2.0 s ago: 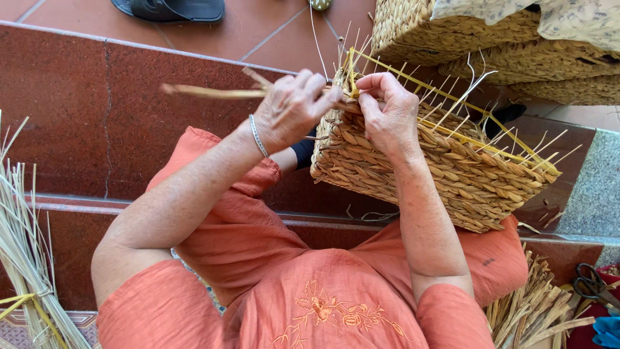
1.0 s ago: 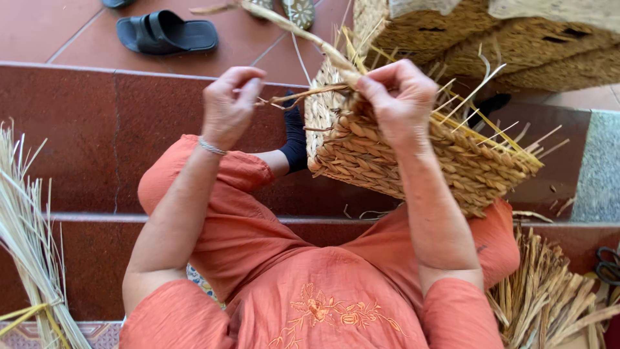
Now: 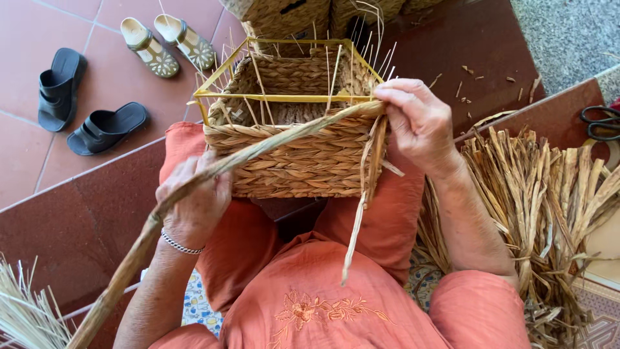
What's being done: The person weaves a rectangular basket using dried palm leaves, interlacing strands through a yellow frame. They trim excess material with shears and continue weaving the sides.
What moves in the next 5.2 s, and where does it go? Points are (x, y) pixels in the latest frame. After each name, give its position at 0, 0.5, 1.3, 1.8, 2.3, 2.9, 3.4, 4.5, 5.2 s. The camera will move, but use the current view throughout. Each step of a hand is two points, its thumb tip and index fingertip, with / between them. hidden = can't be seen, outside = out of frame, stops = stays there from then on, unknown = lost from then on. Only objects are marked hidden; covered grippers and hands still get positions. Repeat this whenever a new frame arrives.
woven rectangular basket with yellow frame: (294, 121) (296, 114) (292, 111) (289, 111) (290, 111) (291, 110) (291, 109) (269, 115) hidden
long dried palm leaf strand: (228, 163) (340, 210) (246, 163) (243, 161) (276, 161) (265, 110) (324, 131) (233, 100) hidden
dried palm leaf strand: (362, 199) (358, 221) (367, 206) (347, 212) (295, 66) (285, 55) (301, 187) (326, 177) (326, 177)
tied bundle of dried palm leaves: (499, 228) (499, 228) (499, 228) (499, 228) (499, 228) (499, 228) (499, 228) (466, 255) (484, 248)
left hand: (234, 167)/(221, 155) (367, 113)/(371, 94) (320, 153)/(322, 146) (353, 181)/(371, 165) (343, 111)/(340, 76) (330, 142)/(349, 117) (300, 156)/(304, 134) (185, 114)/(175, 118) unknown
right hand: (382, 102)/(378, 90) (385, 104)/(387, 98) (367, 102)/(377, 102) (364, 102)/(357, 95) (362, 114)/(363, 101) (355, 116)/(354, 106) (353, 102)/(358, 105) (411, 230)/(430, 202) (437, 239)/(450, 210)

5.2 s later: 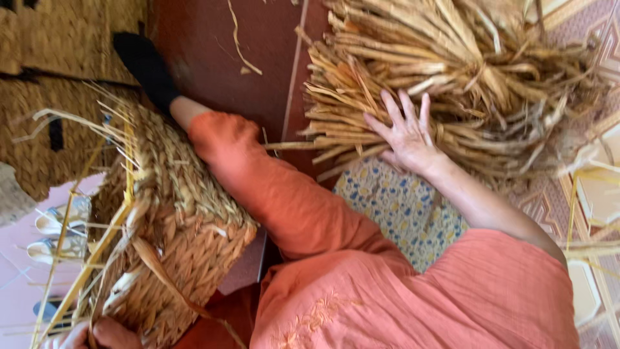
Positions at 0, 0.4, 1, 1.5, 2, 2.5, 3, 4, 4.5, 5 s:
woven rectangular basket with yellow frame: hidden hidden (153, 191) (155, 220) (140, 238) (145, 229) (146, 226) (148, 220) stops
black-handled shears: outside outside outside outside (307, 203) (230, 204) (230, 183) (237, 226) (210, 244) (203, 241)
right hand: (383, 140)/(365, 111) outside outside outside (350, 217)/(313, 159) (282, 209)/(245, 151) (277, 175)/(242, 131) (288, 233)/(255, 179) (260, 241)/(252, 187) (245, 234)/(243, 198)

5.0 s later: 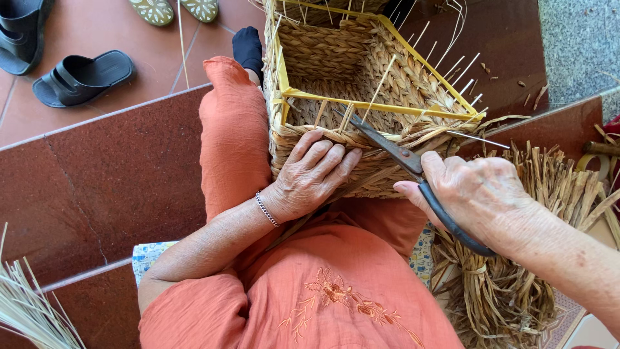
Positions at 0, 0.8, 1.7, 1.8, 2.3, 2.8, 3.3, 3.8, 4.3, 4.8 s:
woven rectangular basket with yellow frame: (366, 102) (367, 100) (365, 106) (363, 106) (367, 107) (351, 107) (363, 107) (359, 100) (358, 103) (356, 106)
black-handled shears: (417, 167) (417, 152) (499, 207) (475, 235) (397, 290) (404, 276) stops
long dried palm leaf strand: (378, 147) (373, 144) (365, 148) (367, 142) (372, 134) (327, 139) (310, 148) (374, 153) (338, 161) (346, 158)
dried palm leaf strand: (349, 189) (349, 189) (349, 189) (349, 189) (349, 189) (363, 169) (333, 148) (419, 109) (370, 175) (414, 175)
left hand: (340, 173)/(356, 150) (336, 164)/(347, 146) (325, 154)/(330, 143) (322, 147)/(326, 138) (328, 158)/(338, 136) (327, 194)/(333, 179) (258, 149)/(274, 130) (379, 162)/(409, 135) (382, 91)/(407, 81) (388, 125)/(393, 126)
right hand: (403, 189)/(438, 174) (401, 190)/(432, 135) (463, 219)/(491, 195) (449, 236)/(479, 224) (388, 308)/(406, 301) (428, 204)/(434, 199) (398, 142)/(405, 124) (392, 148)/(404, 142) (383, 152)/(400, 154) (402, 159)/(418, 152)

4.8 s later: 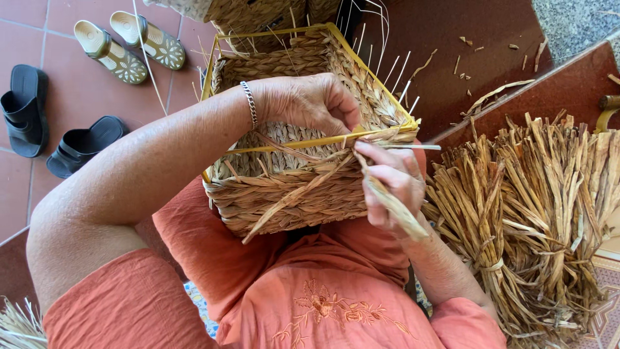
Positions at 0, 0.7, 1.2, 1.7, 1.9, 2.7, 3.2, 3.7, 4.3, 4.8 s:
woven rectangular basket with yellow frame: (308, 131) (303, 133) (303, 133) (296, 132) (291, 134) (273, 135) (277, 132) stops
long dried palm leaf strand: (295, 194) (298, 205) (298, 205) (298, 205) (298, 205) (298, 205) (299, 179) (300, 154) (290, 149) (295, 161)
dried palm leaf strand: (383, 189) (283, 115) (313, 139) (278, 140) (214, 132) (378, 180) (352, 131) (356, 137) stops
left hand: (348, 141)/(355, 140) (246, 81)/(250, 63) (302, 141)/(296, 140) (282, 150)/(267, 145) (282, 146)/(274, 135) (371, 325)/(398, 263) (282, 152)/(276, 135) (308, 175)/(283, 143) (277, 162)/(271, 152) (279, 134)/(284, 114)
right hand: (364, 176)/(377, 168) (395, 154)/(422, 130) (367, 147)/(378, 110) (388, 136)/(404, 117) (388, 145)/(402, 137) (354, 152)/(344, 150) (357, 142)/(383, 144) (368, 144)/(386, 145) (376, 139)/(393, 147) (373, 144)/(392, 151)

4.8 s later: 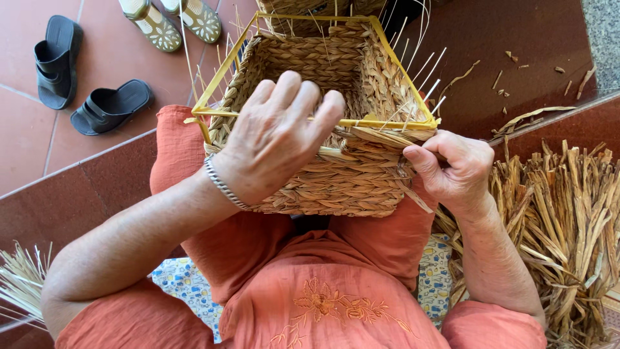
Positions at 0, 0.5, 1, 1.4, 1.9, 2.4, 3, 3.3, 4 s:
dried palm leaf strand: (386, 138) (377, 152) (373, 148) (413, 57) (400, 100) (407, 103) (415, 118) (405, 116) hidden
left hand: (314, 121)/(323, 102) (328, 121)/(324, 115) (336, 127)/(361, 109) (390, 82)/(401, 67) (376, 119)/(376, 115) (389, 119)/(370, 128) (401, 116)/(404, 106) (392, 99)/(390, 81) (362, 126)/(363, 117)
right hand: (406, 146)/(423, 157) (381, 169)/(402, 176) (388, 166)/(403, 172) (377, 160)/(387, 133) (377, 156)/(381, 139) (374, 156)/(383, 141) (395, 140)/(402, 129) (399, 138)/(401, 133) (352, 163)/(365, 156)

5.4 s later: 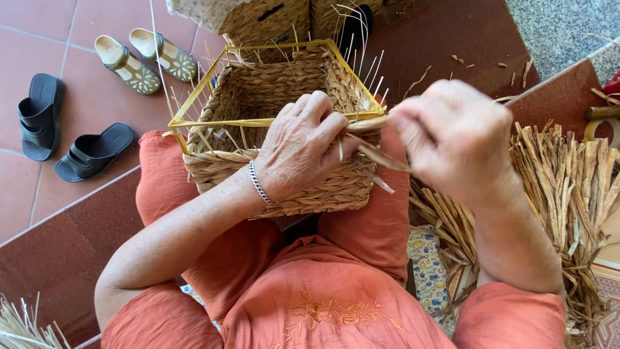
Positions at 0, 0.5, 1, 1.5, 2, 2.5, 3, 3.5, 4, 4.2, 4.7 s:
woven rectangular basket with yellow frame: (279, 126) (279, 125) (277, 125) (278, 125) (281, 120) (312, 127) (302, 129) (297, 123) (281, 119) stops
dried palm leaf strand: (378, 155) (361, 144) (363, 139) (383, 145) (359, 146) (359, 160) (361, 159) (372, 157) (351, 141) (350, 143) (364, 151)
thick dried palm leaf strand: hidden hidden hidden hidden hidden hidden (476, 188) (459, 92) (452, 149) (451, 144) (367, 140)
left hand: (347, 141)/(342, 126) (330, 138)/(330, 132) (336, 116)/(346, 88) (357, 140)/(353, 122) (332, 147)/(339, 138) (317, 132)/(321, 114) (312, 134)/(313, 126) (326, 136)/(327, 125) (329, 161)/(332, 150) (333, 162)/(335, 149) (349, 129)/(356, 108)
right hand: (385, 117)/(396, 112) (366, 130)/(387, 126) (374, 148)/(379, 132) (381, 122)/(393, 116) (360, 128)/(379, 124) (398, 147)/(393, 146) (451, 170)/(456, 169) (461, 97)/(462, 100) (356, 138)/(374, 134) (350, 134)/(374, 134) (373, 148)/(386, 139)

